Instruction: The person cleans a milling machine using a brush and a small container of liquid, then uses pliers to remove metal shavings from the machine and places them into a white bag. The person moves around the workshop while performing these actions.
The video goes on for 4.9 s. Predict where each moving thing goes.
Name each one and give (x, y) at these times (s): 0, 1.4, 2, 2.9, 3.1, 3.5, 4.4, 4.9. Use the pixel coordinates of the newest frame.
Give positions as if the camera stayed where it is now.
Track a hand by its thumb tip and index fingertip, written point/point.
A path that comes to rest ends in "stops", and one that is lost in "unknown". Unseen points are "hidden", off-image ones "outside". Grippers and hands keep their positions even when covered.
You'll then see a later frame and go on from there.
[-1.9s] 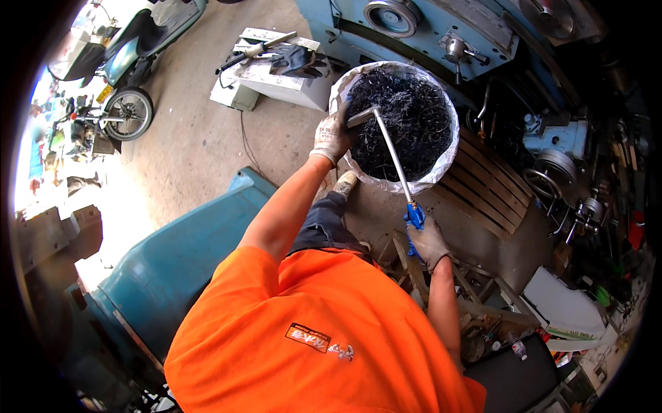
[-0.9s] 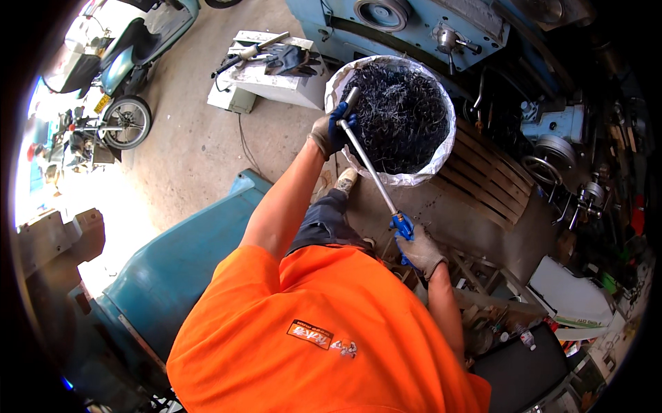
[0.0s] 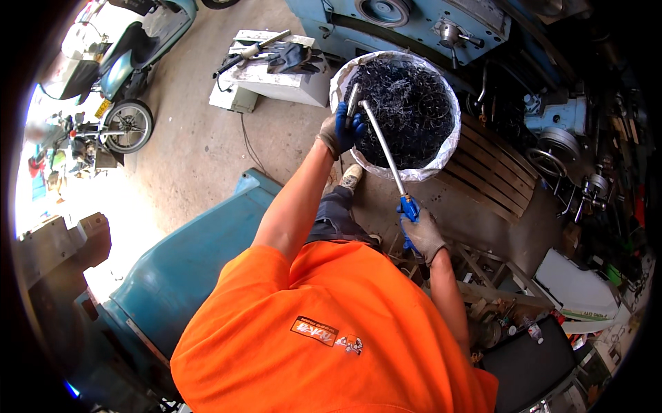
blue air blow gun with long metal nozzle: (398, 180) (400, 173) (399, 189) (397, 195) (407, 167) (407, 166) (400, 173) (421, 170)
left hand: (341, 100)/(354, 108) (359, 120)/(356, 119) (343, 103)/(355, 108) (342, 100)/(358, 104) (346, 101)/(359, 111) (350, 106)/(359, 106) (349, 109)/(342, 80) (349, 115)/(352, 89)
right hand: (402, 219)/(402, 209) (411, 207)/(412, 202) (408, 232)/(409, 227) (407, 239)/(407, 232) (412, 209)/(412, 202) (416, 211)/(417, 204) (417, 213)/(422, 211) (425, 217)/(421, 210)

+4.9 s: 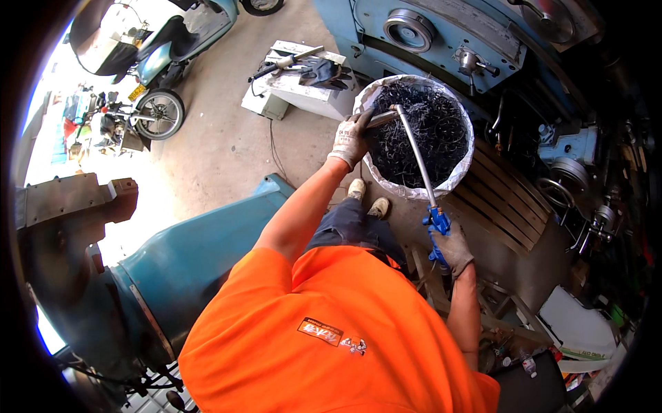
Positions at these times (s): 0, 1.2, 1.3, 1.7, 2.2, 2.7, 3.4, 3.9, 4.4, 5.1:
short steel shaft: (380, 120) (404, 89) (406, 88) (478, 165) (492, 293) (450, 350) (334, 337) (289, 290) (219, 194) (158, 188)
blue air blow gun with long metal nozzle: (429, 188) (451, 240) (455, 254) (402, 390) (445, 392) (429, 387) stops
left hand: (369, 131)/(374, 107) (394, 88)/(405, 92) (397, 88)/(408, 93) (470, 161)/(473, 169) (496, 288)/(490, 294) (456, 348)/(446, 351) (344, 343)/(331, 335) (295, 300)/(290, 293) (221, 202)/(220, 193) (158, 190)/(160, 191)
right hand: (428, 233)/(426, 226) (404, 266)/(419, 255) (404, 275)/(422, 264) (364, 375)/(372, 378) (440, 371)/(442, 374) (417, 348)/(410, 354) (321, 234)/(313, 227) (245, 148)/(245, 145) (182, 122)/(183, 124) (159, 187)/(163, 192)

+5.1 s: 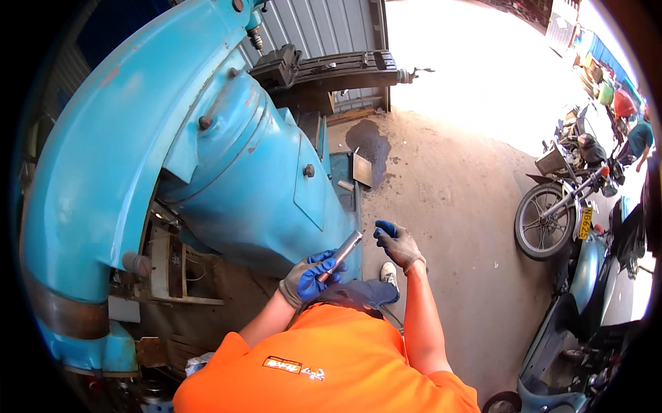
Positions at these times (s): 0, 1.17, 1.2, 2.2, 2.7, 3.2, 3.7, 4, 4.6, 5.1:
short steel shaft: (341, 255) (404, 261) (401, 265) (310, 343) (215, 346) (175, 288) (168, 256) (159, 250) (171, 256) (175, 241)
left hand: (329, 260)/(340, 252) (410, 266)/(399, 259) (410, 271)/(399, 265) (320, 351)/(313, 340) (222, 357)/(221, 345) (176, 298)/(179, 289) (163, 263)/(173, 256) (154, 255)/(162, 252) (166, 257)/(173, 259) (171, 242)/(177, 244)
right hand: (380, 231)/(379, 224) (386, 212)/(377, 216) (384, 213)/(375, 217) (243, 283)/(227, 283) (181, 255)/(165, 245) (198, 279)/(196, 251) (257, 274)/(260, 264) (195, 266)/(201, 261) (174, 222)/(181, 224) (172, 188)/(180, 192)

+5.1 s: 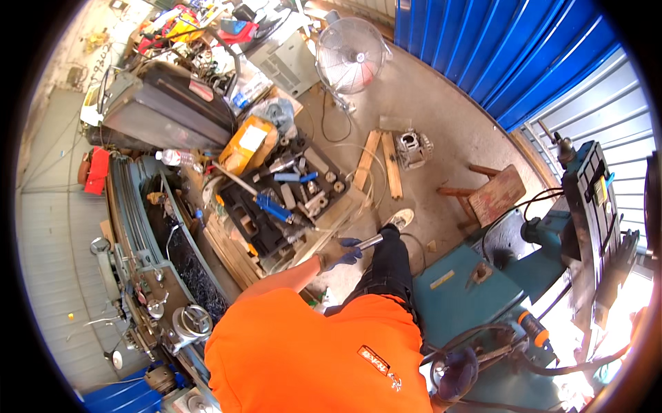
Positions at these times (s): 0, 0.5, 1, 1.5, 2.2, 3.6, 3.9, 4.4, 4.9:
short steel shaft: (364, 245) (399, 201) (408, 164) (436, 135) (518, 88) (562, 109) (558, 112) (545, 118) (539, 123)
left hand: (359, 249)/(361, 244) (389, 203)/(392, 203) (402, 163)/(406, 164) (430, 135)/(435, 137) (516, 84)/(518, 90) (568, 101)/(557, 116) (565, 106)/(554, 112) (556, 115)/(543, 113) (548, 120)/(533, 124)
right hand: (472, 370)/(469, 349) (481, 343)/(481, 329) (494, 311)/(494, 297) (522, 282)/(522, 267) (553, 171)/(549, 173) (394, 65)/(393, 68) (406, 38)/(409, 38) (395, 42)/(399, 46) (400, 42)/(405, 43)

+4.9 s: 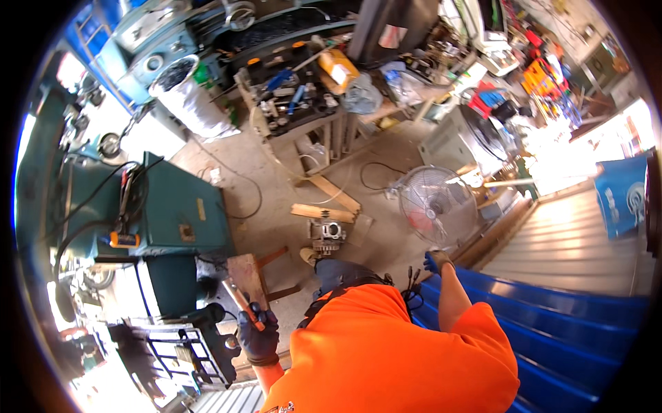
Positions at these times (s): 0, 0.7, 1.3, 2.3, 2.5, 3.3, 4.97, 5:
short steel shaft: (243, 305) (245, 324) (244, 327) (241, 328) (224, 306) (176, 141) (220, 54) (220, 55)
left hand: (240, 314)/(246, 300) (247, 333)/(248, 319) (249, 341)/(245, 322) (242, 342)/(241, 323) (225, 318)/(225, 301) (170, 148)/(176, 144) (213, 54)/(219, 57) (212, 54)/(219, 57)
right hand: (426, 252)/(425, 258) (402, 214)/(401, 219) (407, 209)/(408, 215) (344, 195)/(349, 196) (323, 182)/(332, 177) (245, 134)/(249, 134) (237, 103)/(245, 108) (237, 103)/(245, 109)

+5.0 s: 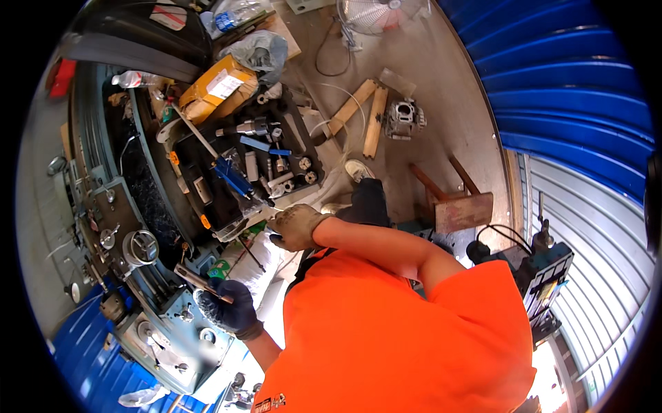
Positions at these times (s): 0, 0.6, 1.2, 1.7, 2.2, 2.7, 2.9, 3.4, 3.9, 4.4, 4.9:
short steel shaft: (203, 283) (214, 306) (204, 300) (206, 324) (226, 352) (244, 360) (251, 367) (278, 386) (292, 394) (325, 408) (364, 409)
left hand: (204, 295)/(205, 283) (218, 315)/(213, 300) (209, 309)/(206, 296) (212, 329)/(209, 322) (229, 356)/(227, 349) (246, 363)/(244, 357) (253, 371)/(250, 364) (280, 389)/(277, 382) (294, 397)/(291, 391) (326, 409)/(325, 406) (362, 410)/(364, 407)
right hand: (274, 241)/(277, 227) (260, 258)/(259, 243) (229, 248)/(226, 239) (242, 215)/(245, 206) (221, 254)/(224, 247) (217, 305)/(221, 300) (236, 324)/(240, 319) (256, 356)/(259, 352) (262, 371)/(263, 366) (305, 392)/(307, 387) (350, 402)/(353, 398)

